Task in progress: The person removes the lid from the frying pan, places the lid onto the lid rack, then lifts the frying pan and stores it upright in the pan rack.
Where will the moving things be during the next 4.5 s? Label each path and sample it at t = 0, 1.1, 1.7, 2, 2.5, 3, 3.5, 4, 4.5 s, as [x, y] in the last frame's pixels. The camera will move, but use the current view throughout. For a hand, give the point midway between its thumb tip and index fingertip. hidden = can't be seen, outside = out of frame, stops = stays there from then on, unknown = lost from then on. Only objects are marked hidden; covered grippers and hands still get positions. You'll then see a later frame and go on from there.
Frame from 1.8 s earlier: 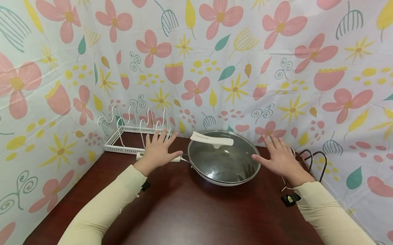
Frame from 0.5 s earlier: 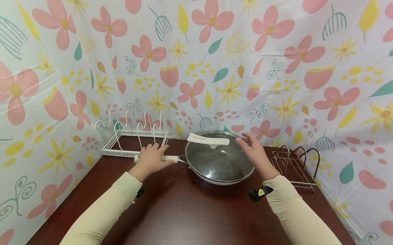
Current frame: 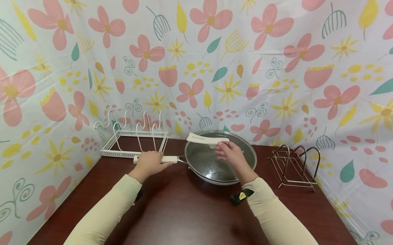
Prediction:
right hand: [226, 142] [211, 140] [211, 135] [213, 133] [212, 133] [208, 134] [207, 137] [205, 141] [205, 144]

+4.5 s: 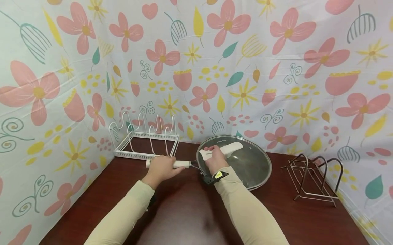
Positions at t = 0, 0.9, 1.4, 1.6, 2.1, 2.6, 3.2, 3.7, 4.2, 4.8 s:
glass lid with white handle: [234, 161] [234, 161] [235, 154] [236, 153] [245, 149] [260, 147] [276, 146] [295, 146] [313, 147] [336, 145]
left hand: [184, 168] [184, 169] [184, 169] [184, 169] [185, 167] [193, 162] [210, 158] [230, 160] [251, 166] [277, 176]
right hand: [217, 149] [221, 150] [223, 145] [225, 144] [234, 141] [246, 139] [260, 139] [275, 138] [292, 140] [310, 140]

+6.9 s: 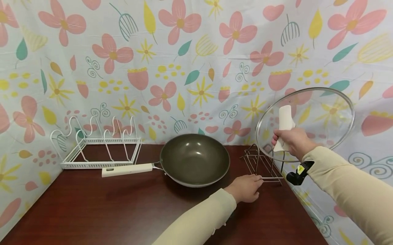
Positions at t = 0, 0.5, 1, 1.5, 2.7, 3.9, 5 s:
glass lid with white handle: [305, 125] [302, 126] [296, 133] [292, 138] [285, 142] [288, 145] [290, 147]
right hand: [283, 130] [280, 136] [275, 143] [272, 148] [269, 152] [272, 153] [274, 154]

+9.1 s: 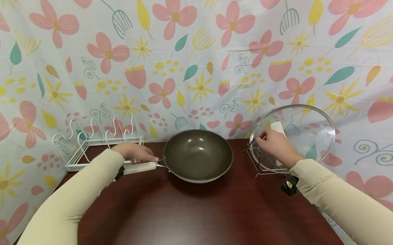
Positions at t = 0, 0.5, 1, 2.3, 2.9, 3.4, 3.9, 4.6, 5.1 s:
frying pan with white handle: [198, 156] [198, 156] [199, 153] [201, 149] stops
left hand: [163, 157] [155, 171] [157, 169] [164, 169] [153, 171] [157, 176] [169, 180] [182, 177] [196, 180]
right hand: [265, 139] [264, 144] [263, 146] [260, 150] [262, 151] [259, 152] [256, 157] [254, 163] [251, 167]

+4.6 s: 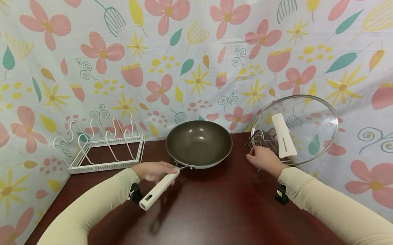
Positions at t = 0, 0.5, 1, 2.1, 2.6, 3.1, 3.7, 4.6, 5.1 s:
left hand: [184, 174] [198, 176] [210, 177] [222, 172] [223, 172] [223, 173] [225, 173] [226, 171] [223, 166]
right hand: [256, 157] [253, 162] [251, 163] [241, 170] [222, 182] [214, 185] [215, 185] [218, 184] [217, 179]

